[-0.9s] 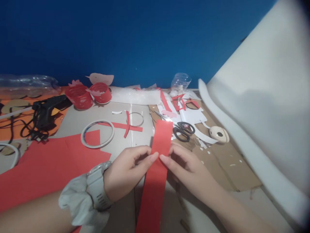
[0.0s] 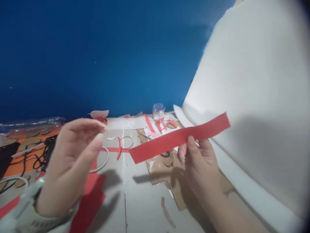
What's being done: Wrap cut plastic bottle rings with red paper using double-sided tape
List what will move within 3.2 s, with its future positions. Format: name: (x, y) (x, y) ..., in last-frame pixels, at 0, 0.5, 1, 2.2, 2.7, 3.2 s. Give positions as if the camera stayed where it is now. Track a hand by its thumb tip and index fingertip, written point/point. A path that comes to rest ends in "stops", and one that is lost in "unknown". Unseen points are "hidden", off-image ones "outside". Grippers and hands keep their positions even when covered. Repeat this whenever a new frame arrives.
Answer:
wide red paper strip: (180, 137) (190, 141) (181, 144) (168, 182) (176, 177) (180, 172)
clear plastic bottle ring: (126, 140) (126, 140) (126, 140) (129, 145) (134, 166) (130, 160)
thin red paper scrap: (120, 148) (120, 148) (120, 148) (128, 159) hidden hidden
left hand: (106, 137)/(108, 129) (122, 110)/(124, 113) (125, 144)/(122, 142) (133, 144)/(131, 132) (125, 147)/(137, 145) (124, 148)/(130, 141)
right hand: (189, 135)/(186, 134) (180, 145)/(179, 165) (172, 150)/(174, 167) (165, 168)/(158, 163) (159, 168)/(160, 159) (166, 160)/(168, 153)

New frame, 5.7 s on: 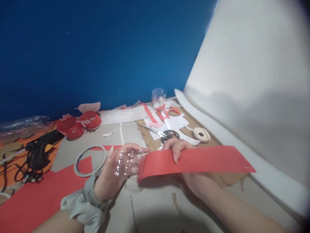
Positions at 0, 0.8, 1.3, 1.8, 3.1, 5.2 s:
wide red paper strip: (194, 160) (208, 163) (167, 150) (171, 156) (161, 156) (145, 162)
clear plastic bottle ring: (129, 165) (136, 162) (140, 163) (140, 164) (140, 160) hidden
left hand: (117, 145)/(140, 151) (126, 147)/(141, 144) (133, 153)/(139, 142) (132, 150)/(140, 141) (143, 162)/(144, 146) (138, 163)/(150, 155)
right hand: (191, 154)/(176, 162) (195, 149)/(184, 150) (159, 161)/(152, 145) (163, 154)/(155, 140) (149, 164)/(146, 154) (150, 176)/(154, 167)

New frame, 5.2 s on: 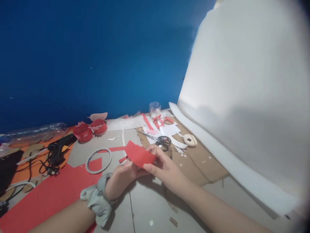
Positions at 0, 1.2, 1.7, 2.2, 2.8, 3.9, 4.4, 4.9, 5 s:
wide red paper strip: (141, 156) (140, 162) (137, 157) (139, 161) (136, 162) (138, 159) (135, 155) stops
left hand: (136, 157)/(145, 152) (137, 153)/(143, 151) (135, 152)/(140, 145) (135, 153)/(144, 150) (133, 149)/(143, 148) (136, 153)/(140, 148) (135, 158)/(137, 148) (136, 157)/(140, 149) (138, 156)/(142, 148)
right hand: (143, 164)/(147, 160) (147, 166)/(149, 169) (146, 163)/(144, 164) (143, 166)/(145, 172) (145, 164)/(143, 157) (147, 166)/(145, 161) (146, 165)/(149, 169) (145, 167)/(147, 171) (145, 168)/(146, 172)

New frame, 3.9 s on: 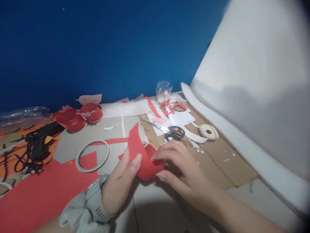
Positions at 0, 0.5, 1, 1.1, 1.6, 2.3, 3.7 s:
wide red paper strip: (143, 159) (138, 152) (139, 153) (141, 151) (143, 149) (148, 156) (147, 156)
left hand: (140, 152)/(146, 143) (139, 156)/(141, 142) (141, 156)/(146, 144) (144, 156)/(149, 143) (144, 155)/(152, 143) (151, 165)/(157, 149) (152, 169)/(158, 149)
right hand: (157, 170)/(154, 163) (155, 167)/(159, 174) (153, 169)/(156, 176) (153, 170)/(155, 177) (153, 170)/(151, 175) (161, 163)/(158, 172) (162, 163)/(160, 172)

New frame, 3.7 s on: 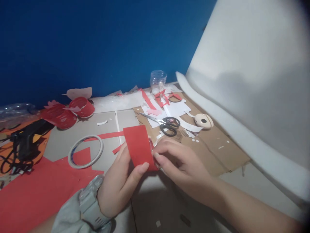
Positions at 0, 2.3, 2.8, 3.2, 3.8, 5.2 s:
wide red paper strip: (140, 148) (136, 145) (143, 147) (141, 145) (137, 143) (127, 138)
clear plastic bottle ring: (151, 148) (148, 149) (153, 150) (153, 149) (150, 148) (138, 141)
left hand: (145, 161)/(150, 140) (137, 154)/(139, 134) (148, 160)/(148, 138) (145, 158)/(144, 138) (141, 151)/(141, 137) (132, 140)/(131, 130)
right hand: (155, 155)/(154, 163) (155, 147)/(155, 160) (154, 154)/(159, 165) (157, 152)/(163, 163) (154, 154)/(158, 164) (171, 132)/(171, 133)

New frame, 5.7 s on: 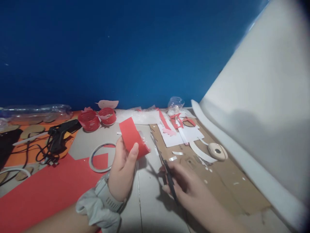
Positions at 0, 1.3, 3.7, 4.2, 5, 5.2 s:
wide red paper strip: (133, 138) (129, 139) (137, 143) (140, 144) stops
clear plastic bottle ring: (143, 142) (139, 139) (147, 142) (150, 144) stops
black-handled scissors: (165, 167) (162, 173) hidden (164, 171) stops
left hand: (135, 143)/(132, 131) (130, 144)/(124, 130) (137, 151)/(130, 134) (142, 151)/(138, 134) (143, 148)/(143, 138) (144, 147)/(144, 138)
right hand: (162, 181)/(164, 178) (171, 187)/(173, 196) unknown

